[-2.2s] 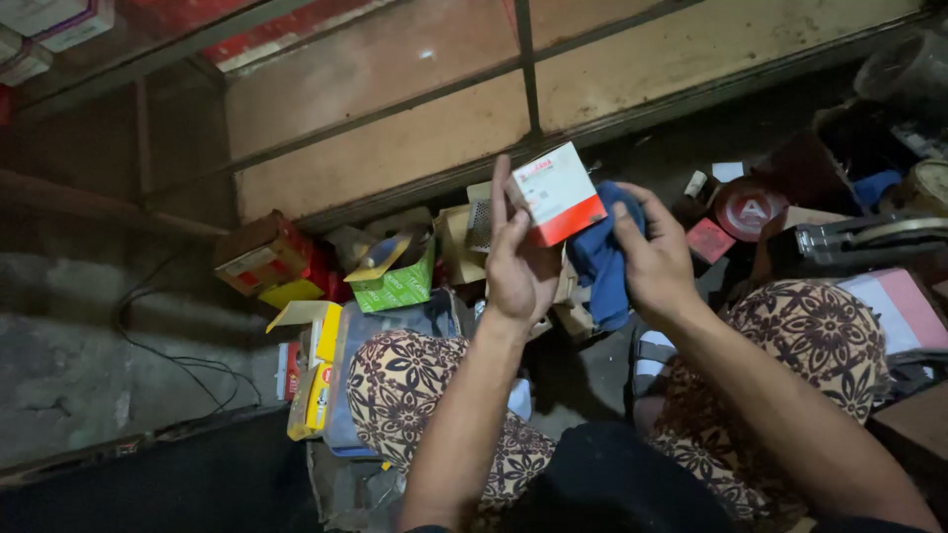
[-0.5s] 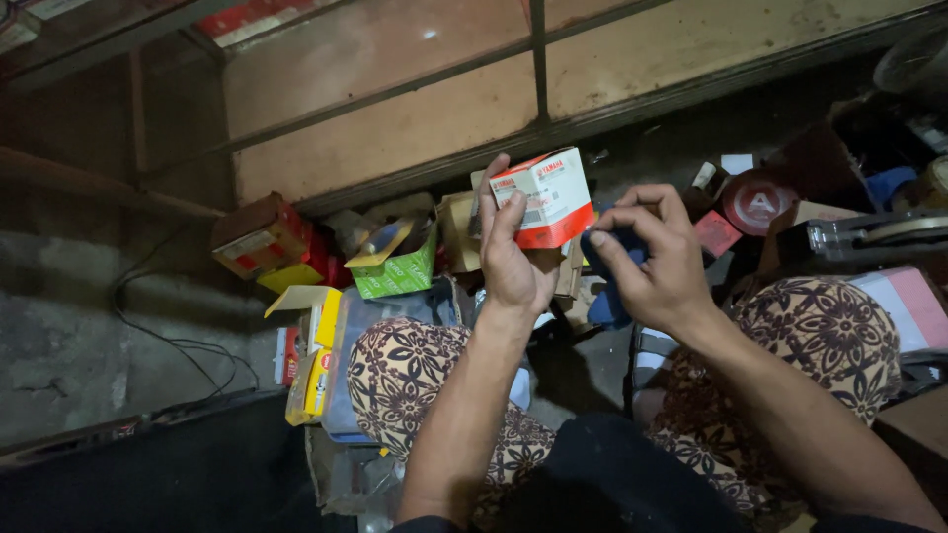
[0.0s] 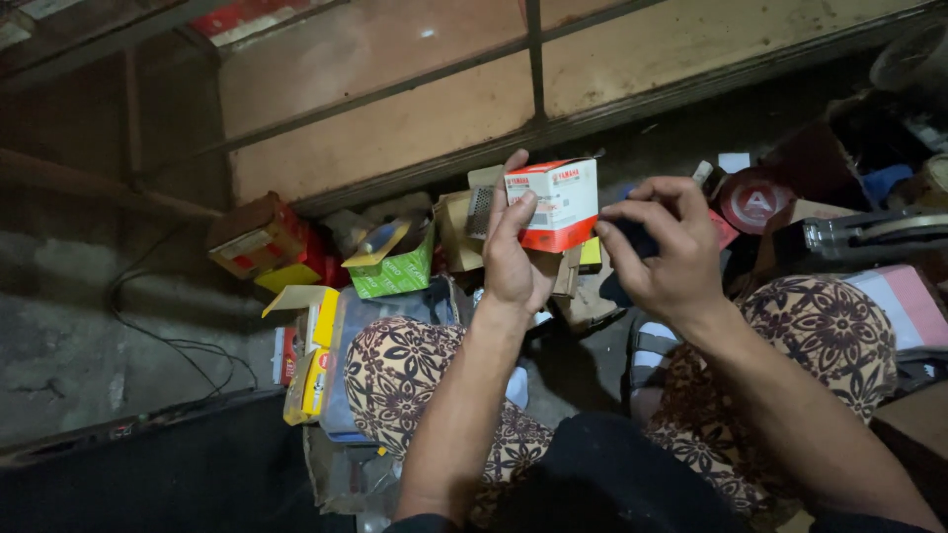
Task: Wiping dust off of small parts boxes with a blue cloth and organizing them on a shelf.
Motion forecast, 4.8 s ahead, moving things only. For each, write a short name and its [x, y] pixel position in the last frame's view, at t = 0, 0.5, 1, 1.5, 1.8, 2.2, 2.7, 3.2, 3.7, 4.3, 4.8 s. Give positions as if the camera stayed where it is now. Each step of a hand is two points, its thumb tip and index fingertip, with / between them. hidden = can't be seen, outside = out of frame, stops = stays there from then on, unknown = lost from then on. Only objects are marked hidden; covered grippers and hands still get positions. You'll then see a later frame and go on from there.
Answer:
white and orange Yamaha parts box: [552, 204] [547, 201] [576, 227] [579, 223] [581, 231] [585, 228] [537, 205] [581, 214] [605, 220] [598, 235] [566, 197]
blue cloth: [628, 244] [597, 260] [638, 219] [603, 246] [643, 213] [646, 195] [590, 249] [628, 230] [694, 214] [642, 227] [656, 245]
left hand: [528, 198]/[527, 152] [515, 197]/[519, 158] [561, 216]/[566, 170] [570, 219]/[573, 174] [573, 222]/[572, 183] [564, 223]/[566, 177] [527, 197]/[514, 171] [560, 206]/[557, 158] [625, 266]/[553, 152] [627, 270]/[579, 169] [565, 196]/[527, 148]
right hand: [604, 230]/[615, 211] [604, 261]/[603, 227] [642, 197]/[658, 168] [588, 251]/[602, 225] [635, 204]/[644, 174] [647, 185]/[645, 167] [586, 245]/[584, 215] [613, 220]/[628, 190] [720, 183]/[743, 164] [624, 220]/[638, 190] [636, 240]/[641, 217]

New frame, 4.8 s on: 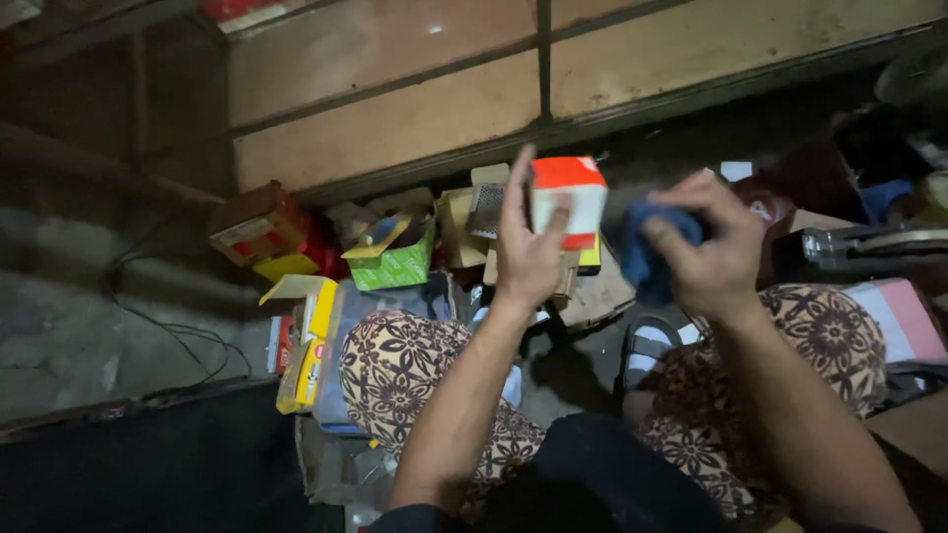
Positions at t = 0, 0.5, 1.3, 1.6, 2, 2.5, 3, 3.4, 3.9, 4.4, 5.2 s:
white and orange Yamaha parts box: [567, 200] [557, 203] [566, 208] [582, 220] [576, 220] [586, 221] [579, 213] [578, 211] [564, 204] stops
blue cloth: [655, 249] [674, 204] [612, 201] [619, 192] [622, 201] [636, 180] [632, 188] [637, 188] [629, 185] [649, 180] [606, 224]
left hand: [567, 198]/[530, 151] [518, 192]/[547, 187] [540, 204]/[575, 197] [553, 208]/[591, 202] [546, 210]/[580, 202] [554, 205]/[588, 202] [551, 199]/[584, 194] [551, 196]/[581, 193] [529, 189]/[565, 183] [517, 189]/[549, 170] [534, 198]/[558, 194]
right hand: [635, 243]/[640, 221] [726, 151]/[707, 144] [603, 224]/[610, 175] [611, 235]/[607, 207] [600, 242]/[602, 218] [625, 205]/[632, 183] [618, 214]/[622, 194] [623, 207]/[625, 188] [618, 208]/[620, 186] [638, 188]/[647, 171] [590, 232]/[595, 214]

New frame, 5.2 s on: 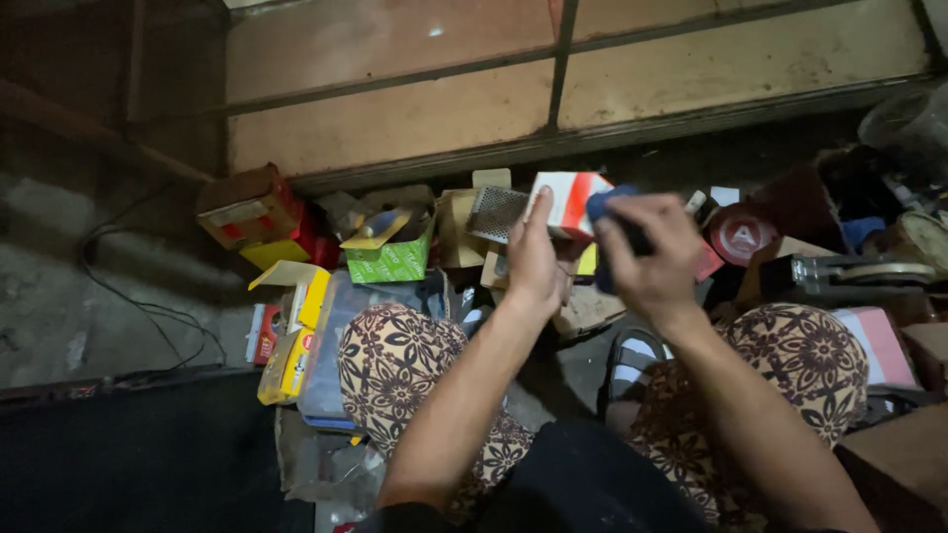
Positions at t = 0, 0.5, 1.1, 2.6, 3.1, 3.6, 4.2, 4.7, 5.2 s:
white and orange Yamaha parts box: [569, 204] [571, 203] [572, 207] [580, 203] [609, 217] [610, 220] [605, 208] [621, 241] [591, 212]
blue cloth: [613, 222] [621, 218] [636, 218] [612, 276] [649, 246] [657, 247] [635, 259] [660, 200] [615, 276]
left hand: [542, 193]/[565, 192] [546, 191]/[570, 190] [541, 194]/[568, 187] [566, 206]/[545, 164] [615, 233]/[598, 177] [629, 264]/[578, 212] [633, 250]/[582, 172] [611, 280]/[620, 202] [542, 195]/[593, 179]
right hand: [596, 229]/[604, 211] [608, 220]/[618, 201] [635, 207]/[647, 189] [626, 211]/[599, 200] [659, 193]/[636, 191] [669, 189]/[637, 186] [664, 201]/[652, 192] [640, 214]/[649, 163] [637, 198]/[634, 175]

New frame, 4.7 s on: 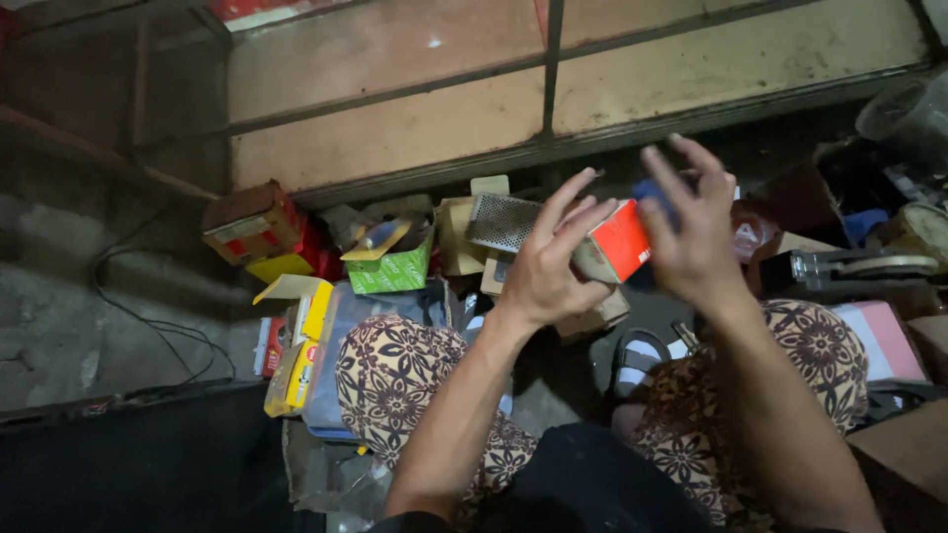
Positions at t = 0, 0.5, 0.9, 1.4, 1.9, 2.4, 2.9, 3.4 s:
white and orange Yamaha parts box: [615, 241] [585, 212] [611, 210] [594, 222] [425, 146] [260, 3] outside outside
blue cloth: [653, 198] [613, 275] [614, 282] [601, 282] [619, 233] [649, 229] [631, 247] [666, 262]
left hand: [607, 280]/[611, 203] [535, 198]/[586, 179] [559, 199]/[568, 168] [592, 233]/[559, 180] [430, 181]/[376, 110] [301, 22]/outside outside outside
right hand: [633, 212]/[640, 161] [631, 196]/[628, 172] [660, 191]/[631, 160] [635, 193]/[613, 177] [661, 171]/[633, 160] [680, 162]/[666, 153] [663, 178]/[640, 172] [700, 208]/[675, 210]

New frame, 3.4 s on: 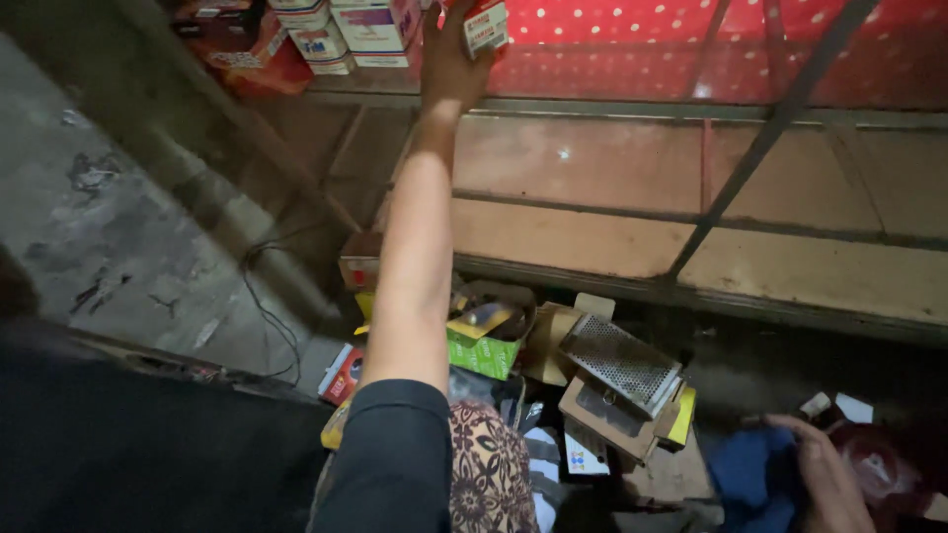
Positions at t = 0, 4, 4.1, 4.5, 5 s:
blue cloth: [752, 477] hidden hidden [679, 410] [698, 423]

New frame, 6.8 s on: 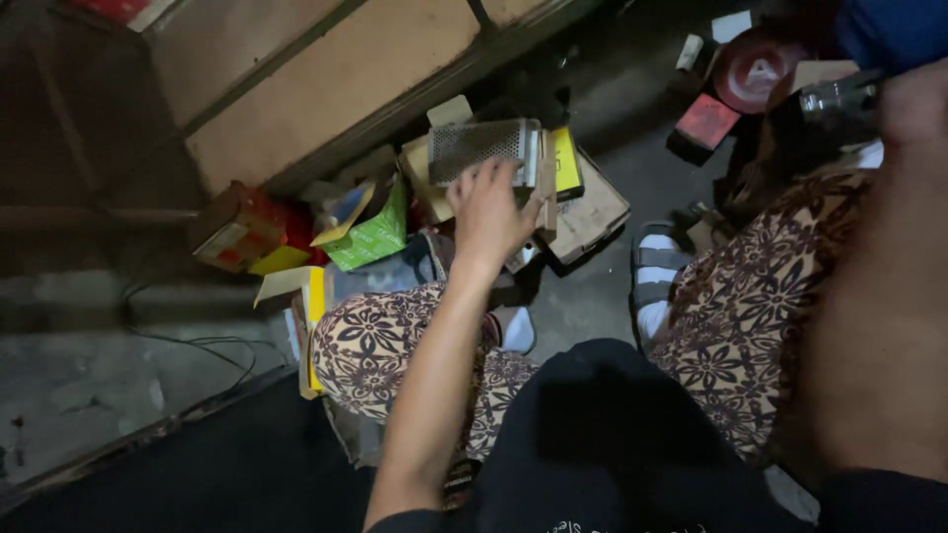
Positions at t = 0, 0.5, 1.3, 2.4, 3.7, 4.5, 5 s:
blue cloth: hidden outside outside outside [562, 129] [547, 133] [545, 141]
dusty red and black parts box: [705, 126] [705, 126] [705, 82] [681, 23] [505, 89] [486, 100] [480, 124]
left hand: [537, 201]/[518, 164] [671, 154]/[663, 108] [723, 118]/[683, 87] [638, 41]/[633, 14] [434, 95]/[491, 50] [397, 102]/[467, 57] [407, 119]/[462, 85]

